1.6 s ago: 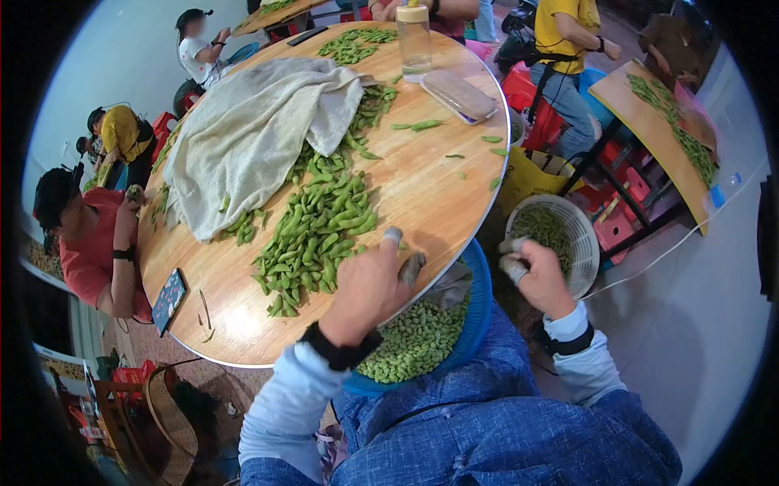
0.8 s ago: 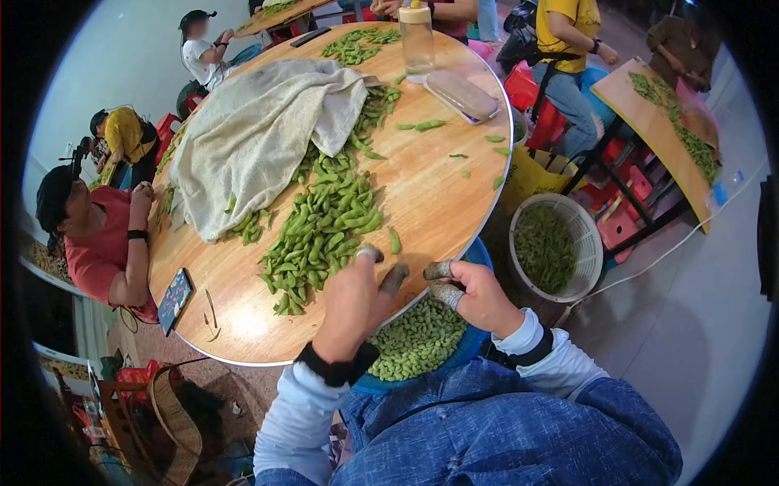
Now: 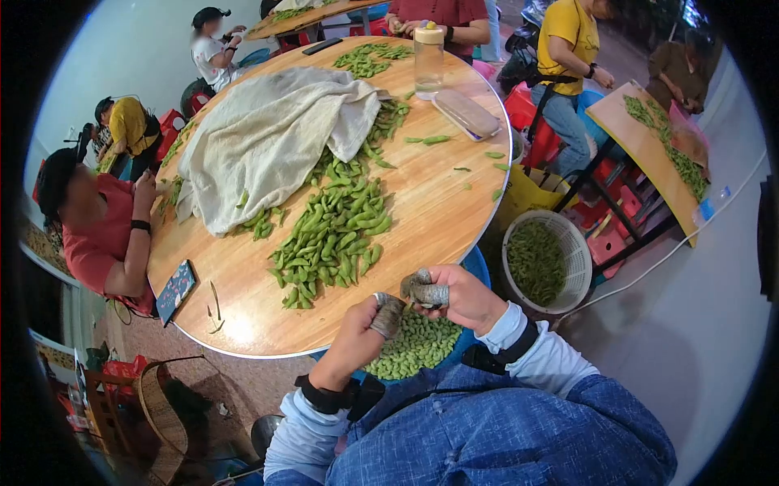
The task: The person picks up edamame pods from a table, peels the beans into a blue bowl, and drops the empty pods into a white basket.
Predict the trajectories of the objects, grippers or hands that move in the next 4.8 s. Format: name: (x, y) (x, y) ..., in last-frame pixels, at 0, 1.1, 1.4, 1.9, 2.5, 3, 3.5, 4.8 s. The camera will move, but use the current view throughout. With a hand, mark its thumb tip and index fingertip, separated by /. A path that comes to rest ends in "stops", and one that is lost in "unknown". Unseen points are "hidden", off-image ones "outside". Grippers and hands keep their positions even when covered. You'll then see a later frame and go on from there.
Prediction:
green edamame pod: (403, 303) (375, 294) (384, 302) (394, 315) (383, 338) hidden hidden hidden
left hand: (402, 312)/(402, 309) (377, 313)/(381, 315) (382, 321)/(386, 322) (397, 338)/(389, 323) (385, 351)/(391, 341) (383, 349)/(387, 337) (350, 269)/(344, 257) (391, 319)/(392, 319)
right hand: (416, 288)/(410, 294) (387, 306)/(378, 305) (396, 313)/(387, 311) (401, 321)/(392, 321) (399, 344)/(388, 337) (484, 283)/(477, 276) (451, 300)/(444, 293) (406, 311)/(395, 307)

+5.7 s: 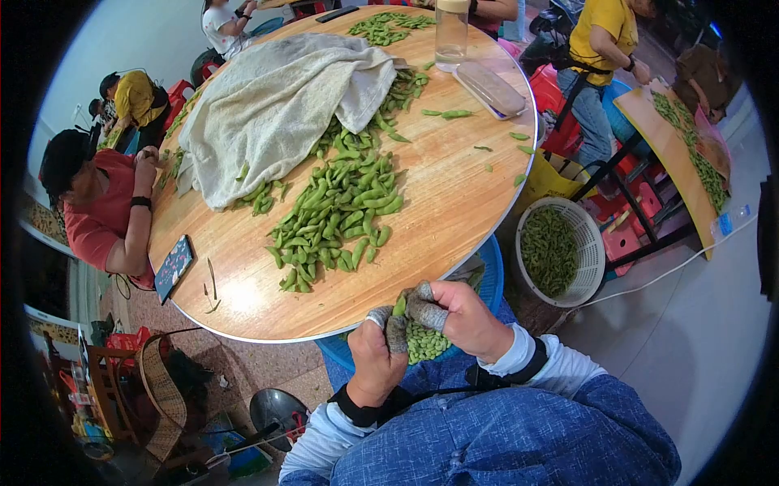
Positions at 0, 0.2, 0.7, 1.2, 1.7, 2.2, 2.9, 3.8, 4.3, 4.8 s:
green edamame pod: (400, 305) (400, 307) (398, 311) (397, 314) (431, 304) hidden hidden hidden hidden hidden
green edamame pod: (359, 252) (359, 252) (359, 252) (359, 252) (359, 252) (365, 262) (375, 277) (404, 288) (406, 288) (399, 297)
left hand: (400, 320)/(394, 312) (399, 324)/(393, 312) (405, 324)/(397, 308) (393, 317)/(397, 315) (399, 334)/(408, 318) (354, 253)/(349, 248) (372, 279)/(369, 261) (393, 301)/(405, 300) (398, 301)/(404, 306) (386, 299)/(391, 307)
right hand: (412, 312)/(400, 309) (410, 312)/(400, 307) (410, 314)/(400, 309) (412, 319)/(406, 310) (446, 313)/(441, 306) (482, 279)/(476, 267) (395, 292)/(383, 276) (419, 290)/(408, 295) (417, 290)/(407, 289) (408, 299)/(396, 294)

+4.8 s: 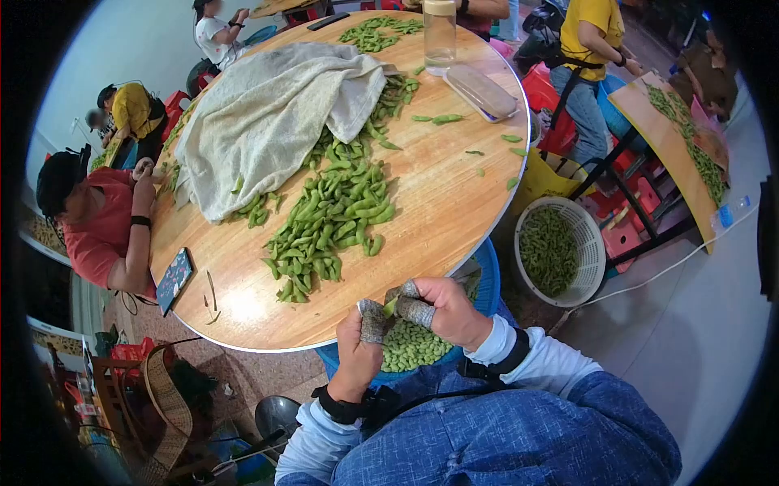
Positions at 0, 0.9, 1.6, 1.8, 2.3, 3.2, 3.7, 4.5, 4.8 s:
green edamame pod: (391, 306) (381, 315) (396, 312) (388, 320) (421, 317) hidden hidden hidden hidden
green edamame pod: hidden hidden hidden hidden hidden (386, 315) (403, 312) (406, 318) (407, 318)
left hand: (378, 308)/(384, 316) (366, 298)/(380, 311) (387, 323)/(399, 325) (388, 332)/(400, 322) (407, 330)/(411, 318) (385, 321)/(378, 308) (399, 324)/(394, 314) (406, 327)/(405, 324) (410, 329)/(407, 324)
right hand: (399, 308)/(387, 303) (403, 321)/(399, 310) (403, 317)/(394, 316) (410, 327)/(406, 318) (435, 314)/(424, 307) (522, 264)/(521, 252) (411, 321)/(398, 315) (417, 325)/(405, 320) (417, 325)/(405, 320)

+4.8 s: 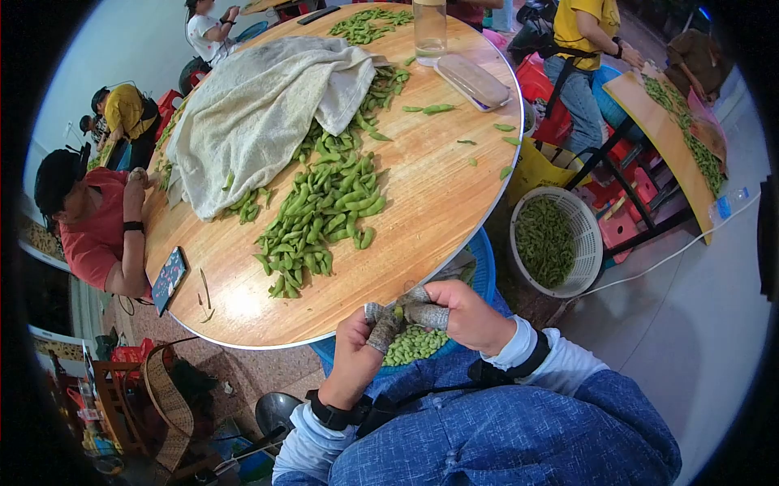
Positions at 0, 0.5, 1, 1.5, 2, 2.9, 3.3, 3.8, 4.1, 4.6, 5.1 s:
green edamame pod: (366, 237) (366, 237) (366, 237) (366, 237) (366, 237) (395, 279) (398, 280) (405, 309) (407, 310) (406, 312) (402, 315)
left hand: (401, 323)/(398, 318) (401, 318)/(401, 317) (393, 324)/(391, 308) (397, 320)/(396, 311) (371, 256)/(361, 251) (389, 284)/(390, 272) (389, 288)/(402, 299) (393, 332)/(391, 320) (379, 339)/(384, 327) (383, 339)/(383, 333) (403, 332)/(403, 317)
right hand: (409, 319)/(397, 314) (409, 315)/(396, 311) (408, 313)/(399, 309) (410, 312)/(401, 305) (544, 229)/(539, 224) (419, 295)/(410, 285) (424, 284)/(420, 269) (422, 311)/(407, 307) (417, 309)/(409, 308) (421, 307)/(410, 305) (413, 310)/(405, 314)

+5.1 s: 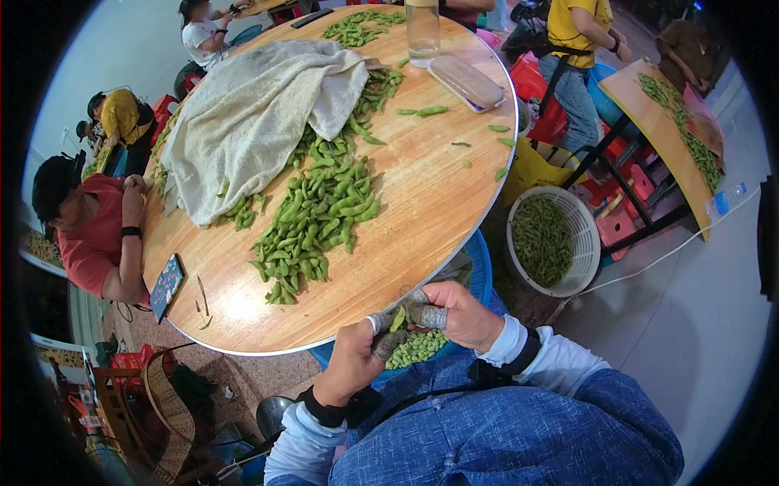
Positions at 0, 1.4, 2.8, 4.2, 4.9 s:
left hand: (399, 337)/(399, 322) (380, 313)/(391, 319) (377, 329)/(383, 317) (340, 257)/(340, 252) (379, 304)/(382, 302)
right hand: (409, 315)/(401, 319) (405, 317)/(394, 306) (403, 319)/(399, 316) (483, 273)/(476, 262) (402, 299)/(392, 302)

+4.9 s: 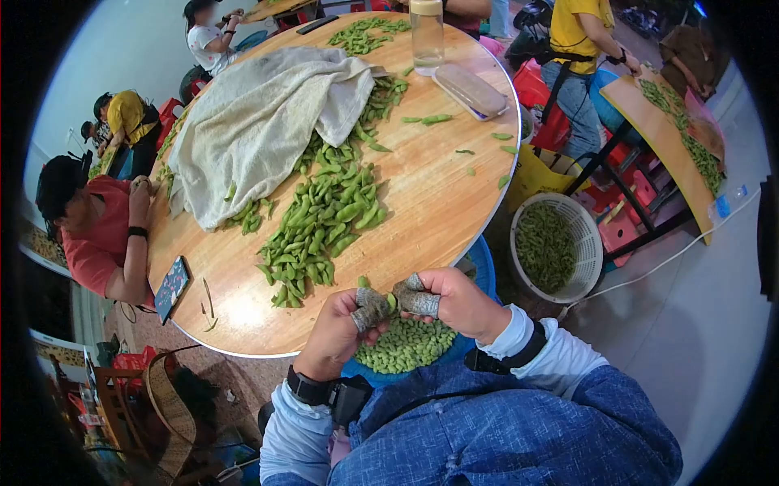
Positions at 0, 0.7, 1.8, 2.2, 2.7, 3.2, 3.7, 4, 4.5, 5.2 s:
green edamame pod: (391, 301) (398, 312) (399, 322) (396, 325) (398, 323) hidden hidden hidden hidden hidden
green edamame pod: (364, 284) (364, 284) (364, 284) (364, 284) (364, 284) (372, 295) (395, 308) (401, 322) (402, 313) (407, 316)
left hand: (384, 308)/(387, 306) (393, 315)/(392, 318) (393, 338)/(391, 321) (392, 335)/(394, 336) (391, 339)/(395, 327) (358, 304)/(367, 284) (383, 321)/(384, 312) (391, 326)/(399, 328) (397, 325)/(396, 328) (405, 328)/(407, 326)
right hand: (407, 302)/(397, 305) (406, 312)/(403, 317) (405, 325)/(399, 322) (407, 332)/(400, 330) (409, 339)/(405, 330) (496, 275)/(493, 265) (407, 313)/(396, 304) (411, 318)/(398, 311) (414, 320)/(402, 317) (416, 319)/(409, 322)

